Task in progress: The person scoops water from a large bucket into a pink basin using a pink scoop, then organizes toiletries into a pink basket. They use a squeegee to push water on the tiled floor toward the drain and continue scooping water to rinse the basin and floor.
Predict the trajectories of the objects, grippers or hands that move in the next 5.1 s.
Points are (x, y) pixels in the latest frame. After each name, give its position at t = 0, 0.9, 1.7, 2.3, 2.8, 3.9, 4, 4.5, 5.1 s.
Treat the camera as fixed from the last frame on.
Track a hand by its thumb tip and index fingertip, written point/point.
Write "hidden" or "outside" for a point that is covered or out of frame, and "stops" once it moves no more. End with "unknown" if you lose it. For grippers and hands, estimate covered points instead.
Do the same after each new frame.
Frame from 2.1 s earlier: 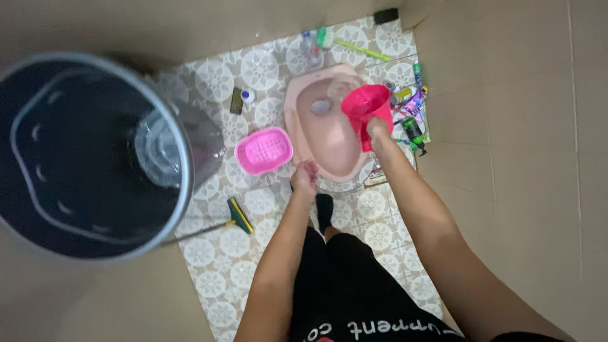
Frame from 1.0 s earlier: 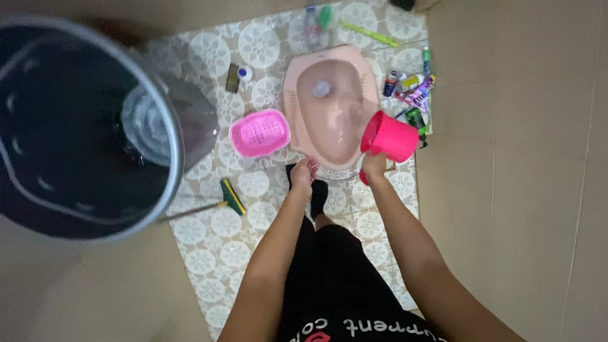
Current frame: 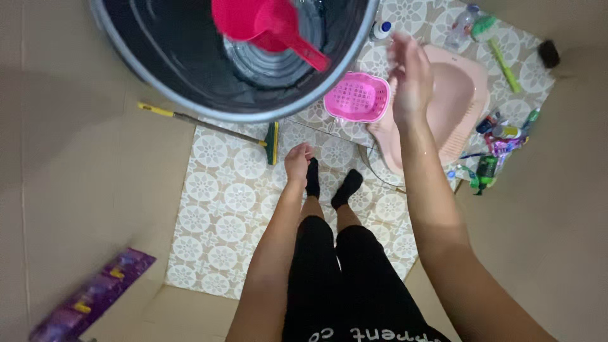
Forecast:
pink plastic basket: (357, 97) (351, 97) (480, 157) (484, 159) (494, 158) (495, 138) (502, 141) (500, 142) (497, 139)
green pump bottle: (485, 171) (485, 171) (483, 165) (496, 180) (480, 146) (476, 125) (482, 125) (482, 126) (478, 124)
yellow bottle with white cap: (507, 132) (507, 132) (507, 132) (507, 132) (507, 132) (503, 148) (486, 146) (467, 119) (459, 120)
left hand: (305, 146)/(309, 145) (343, 114)/(328, 115) (437, 163)/(436, 145) (439, 164)/(437, 144) (445, 160)/(449, 139) (449, 149)/(447, 129) (455, 149)/(452, 127) (456, 149)/(453, 127) (451, 150)/(444, 130)
right hand: (412, 55)/(393, 50) (385, 165)/(384, 163) (471, 175)/(490, 169) (498, 178)/(487, 179) (486, 151)/(469, 152) (490, 154)/(502, 145) (477, 147)/(493, 137) (518, 143)/(530, 142) (504, 135)/(509, 133)

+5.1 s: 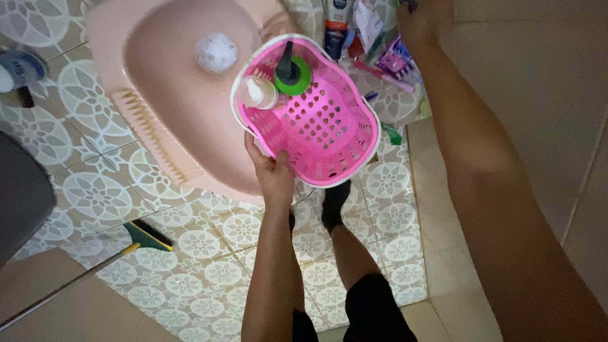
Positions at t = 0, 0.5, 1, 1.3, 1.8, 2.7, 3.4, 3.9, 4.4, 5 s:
pink plastic basket: (307, 112) (318, 115) (321, 133) (314, 141) (284, 151) (288, 152) (289, 151) (291, 150) (290, 147) (290, 144)
green pump bottle: (292, 74) (303, 74) (316, 88) (308, 100) (268, 115) (277, 116) (277, 116) (280, 116) (276, 112) (278, 107)
yellow bottle with white cap: (258, 92) (267, 89) (279, 104) (274, 116) (238, 131) (245, 130) (247, 129) (250, 130) (247, 126) (246, 121)
green toothpaste tube: hidden (469, 41) (344, 96) (336, 103) (294, 114) (302, 117) (302, 117) (303, 116) (301, 113) (302, 107)
flattened green toothpaste tube: (391, 134) (391, 134) (391, 134) (391, 134) (391, 134) (390, 106) (386, 109) (390, 122) (408, 103) (408, 121)
bunch of pink, purple and teal toothbrushes: (376, 79) (376, 79) (376, 79) (376, 79) (376, 79) (376, 79) (372, 94) (382, 82) (373, 97) (449, 115)
left hand: (283, 152)/(249, 129) (288, 157)/(253, 128) (292, 171)/(260, 142) (290, 178)/(259, 149) (261, 187)/(234, 164) (265, 187)/(235, 163) (266, 186)/(236, 160) (268, 181)/(238, 158) (266, 182)/(237, 156) (268, 179)/(237, 151)
right hand: (404, 6)/outside (440, 64)/(441, 63) (345, 116)/(352, 108) (347, 128)/(355, 124) (386, 130)/(384, 132) (395, 93)/(396, 95) (389, 75)/(391, 81) (380, 71)/(382, 64) (356, 101)/(354, 95) (416, 97)/(419, 95)

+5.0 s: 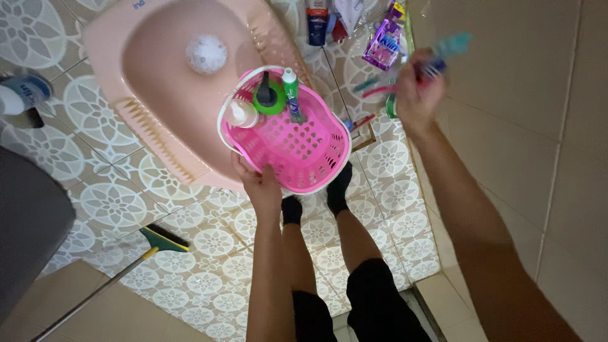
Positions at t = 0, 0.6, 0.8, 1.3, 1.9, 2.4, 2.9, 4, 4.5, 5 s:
pink plastic basket: (285, 131) (297, 122) (296, 122) (299, 130) (306, 132) (296, 135) (277, 120) (284, 126) (280, 127) (287, 130)
green pump bottle: (269, 97) (283, 87) (281, 87) (283, 96) (292, 99) (286, 103) (264, 86) (273, 94) (269, 98) (272, 99)
yellow bottle with white cap: (240, 114) (254, 103) (251, 102) (256, 111) (264, 113) (258, 117) (236, 101) (243, 110) (241, 119) (246, 123)
green toothpaste tube: (292, 94) (308, 85) (305, 83) (307, 93) (315, 97) (308, 101) (287, 83) (297, 92) (295, 96) (295, 97)
bunch of pink, purple and teal toothbrushes: (413, 74) (360, 117) (330, 118) (327, 126) (336, 132) (330, 130) (306, 119) (314, 126) (309, 128) (308, 134)
blue and yellow toothbrush pair: (409, 51) (409, 51) (409, 51) (402, 46) (408, 71) (327, 164) (301, 145) (309, 149) stops
red and orange toothbrushes: (363, 122) (363, 122) (363, 122) (363, 122) (363, 122) (363, 122) (363, 122) (360, 132) (366, 120) (390, 201)
left hand: (268, 167)/(236, 144) (279, 157)/(243, 135) (279, 159)/(245, 136) (281, 162)/(247, 140) (289, 167)/(258, 144) (281, 166)/(251, 147) (263, 156)/(234, 132) (271, 162)/(239, 138) (267, 161)/(237, 140) (274, 167)/(239, 150)
right hand: (399, 70)/(401, 67) (359, 128)/(364, 106) (418, 72)/(419, 60) (399, 55)/(402, 57) (396, 74)/(407, 75) (345, 173)/(350, 170) (350, 137)/(353, 136) (355, 136)/(358, 122) (352, 117)/(356, 116) (368, 155)/(360, 121)

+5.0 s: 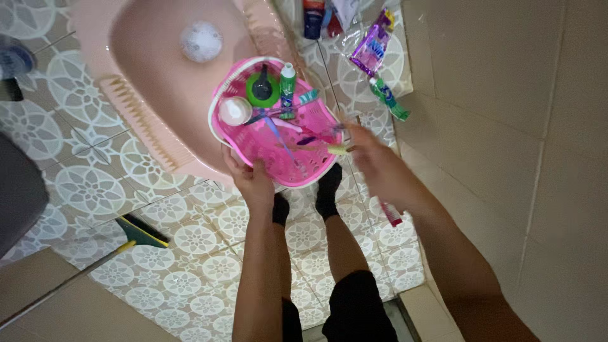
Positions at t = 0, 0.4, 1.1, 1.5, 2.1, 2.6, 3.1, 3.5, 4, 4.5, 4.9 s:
pink plastic basket: (277, 123) (258, 113) (251, 99) (246, 100) (242, 105) (244, 110) (241, 153) (200, 242) (159, 325) outside outside
green pump bottle: (263, 89) (242, 80) (235, 65) (229, 67) (226, 72) (226, 76) (225, 107) (154, 222) (113, 340) outside outside
yellow bottle with white cap: (235, 111) (216, 104) (210, 89) (207, 90) (202, 95) (203, 99) (196, 130) (146, 250) outside outside outside
green toothpaste tube: (287, 89) (264, 77) (256, 62) (250, 63) (247, 67) (248, 71) (251, 105) (173, 217) (106, 339) outside outside
bunch of pink, purple and teal toothbrushes: (296, 122) (275, 105) (277, 92) (274, 91) (264, 95) (267, 100) (279, 132) (216, 222) (147, 316) outside outside
blue and yellow toothbrush pair: (296, 145) (270, 134) (274, 122) (271, 124) (265, 129) (267, 133) (258, 146) (243, 220) (193, 293) outside outside
red and orange toothbrushes: (375, 185) (248, 123) (259, 107) (255, 106) (257, 111) (260, 117) (270, 165) (220, 273) outside outside outside
small red brush: (334, 26) (334, 26) (333, 29) (312, 78) (283, 111) (287, 114) hidden hidden hidden hidden hidden
Nivea face wash tube: (313, 18) (313, 18) (313, 18) (313, 18) (317, 9) (347, 52) (258, 167) (232, 237) (197, 308) outside outside
left hand: (261, 160)/(225, 139) (249, 155)/(212, 134) (245, 144)/(208, 122) (243, 145)/(203, 125) (238, 151)/(205, 133) (237, 153)/(204, 134) (247, 180)/(203, 163) (228, 249)/(182, 251) (205, 315)/(183, 321) outside outside
right hand: (357, 149)/(351, 115) (315, 163)/(309, 112) (332, 34)/(338, 30) (338, 83)/(339, 75) (308, 33)/(330, 20) (362, 75)/(367, 60) (286, 191)/(296, 180) (286, 242)/(304, 235) (230, 289)/(226, 273) (169, 321)/(165, 315) outside

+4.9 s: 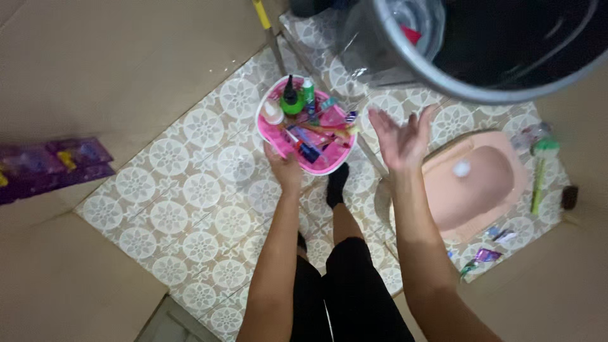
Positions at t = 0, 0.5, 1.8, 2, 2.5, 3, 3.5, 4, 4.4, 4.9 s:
pink plastic basket: (307, 125) (328, 109) (336, 71) (338, 60) stops
green pump bottle: (292, 100) (316, 82) (328, 50) (330, 38) (335, 28) stops
yellow bottle with white cap: (273, 113) (298, 90) (311, 57) (314, 45) (318, 35) stops
green toothpaste tube: (309, 97) (335, 80) (342, 48) (343, 34) (348, 29) (348, 29) hidden hidden hidden hidden
bunch of pink, purple and teal toothbrushes: (328, 115) (351, 97) (356, 63) (356, 54) (357, 54) (357, 54) hidden hidden hidden hidden
red and orange toothbrushes: (323, 131) (345, 112) (347, 71) (347, 66) (349, 65) (349, 65) (349, 65) hidden hidden hidden
Nivea face wash tube: (303, 146) (323, 130) (328, 93) (329, 79) (329, 68) (329, 68) (329, 68) hidden hidden hidden
large grey bucket: (480, 43) outside outside stops
green and yellow long-handled squeegee brush: (274, 46) (274, 46) (274, 46) (274, 46) (285, 57) (356, 151) (433, 187) (495, 167) (545, 117) (516, 151)
left hand: (293, 149)/(266, 138) (309, 134)/(289, 120) (322, 92)/(303, 81) (322, 82)/(305, 69) (282, 48)/(259, 47) (347, 163)/(355, 153) (409, 200)/(415, 186) (460, 165)/(465, 155) (465, 151)/(467, 142) (484, 133)/(491, 125)
right hand: (422, 118)/(402, 122) (421, 70)/(422, 74) (364, 118)/(367, 115) (367, 113)/(370, 108) (350, 115)/(350, 111) (338, 145)/(331, 152) (412, 196)/(407, 197) (469, 177)/(471, 170) (501, 138)/(509, 121) (477, 174)/(486, 166)

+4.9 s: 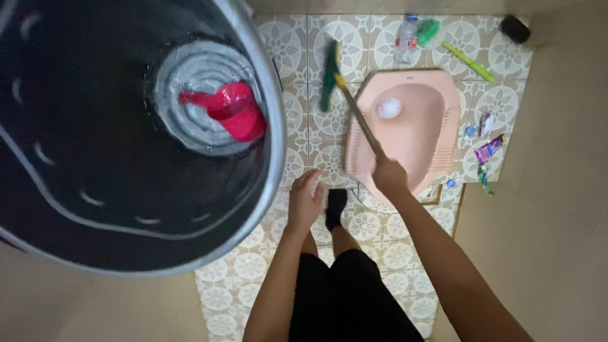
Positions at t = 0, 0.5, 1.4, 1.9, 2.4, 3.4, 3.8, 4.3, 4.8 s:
flattened green toothpaste tube: (485, 181) (485, 181) (485, 181) (485, 181) (485, 181) (485, 181) (485, 181) (482, 186) (458, 185)
green and yellow long-handled squeegee brush: (372, 143) (369, 164) (398, 120) (417, 137) (419, 141) (453, 166) (410, 159) (424, 159) (443, 156)
clear plastic bottle: (407, 40) (407, 40) (407, 40) (486, 46) (491, 54) hidden hidden hidden hidden
green toilet brush: (459, 54) (459, 54) (459, 54) (505, 76) (491, 93) (491, 93) hidden hidden hidden
left hand: (321, 184)/(321, 169) (335, 172)/(336, 158) (332, 173)/(334, 161) (336, 164)/(336, 152) (363, 171)/(364, 161) (451, 201)/(447, 202) (405, 202)/(395, 191) (421, 197)/(416, 181) (446, 180)/(449, 163)
right hand: (378, 162)/(380, 145) (376, 179)/(377, 163) (403, 133)/(403, 122) (421, 145)/(422, 133) (423, 146)/(426, 135) (449, 179)/(445, 173) (436, 192)/(441, 191) (467, 177)/(479, 171) (449, 181)/(456, 178)

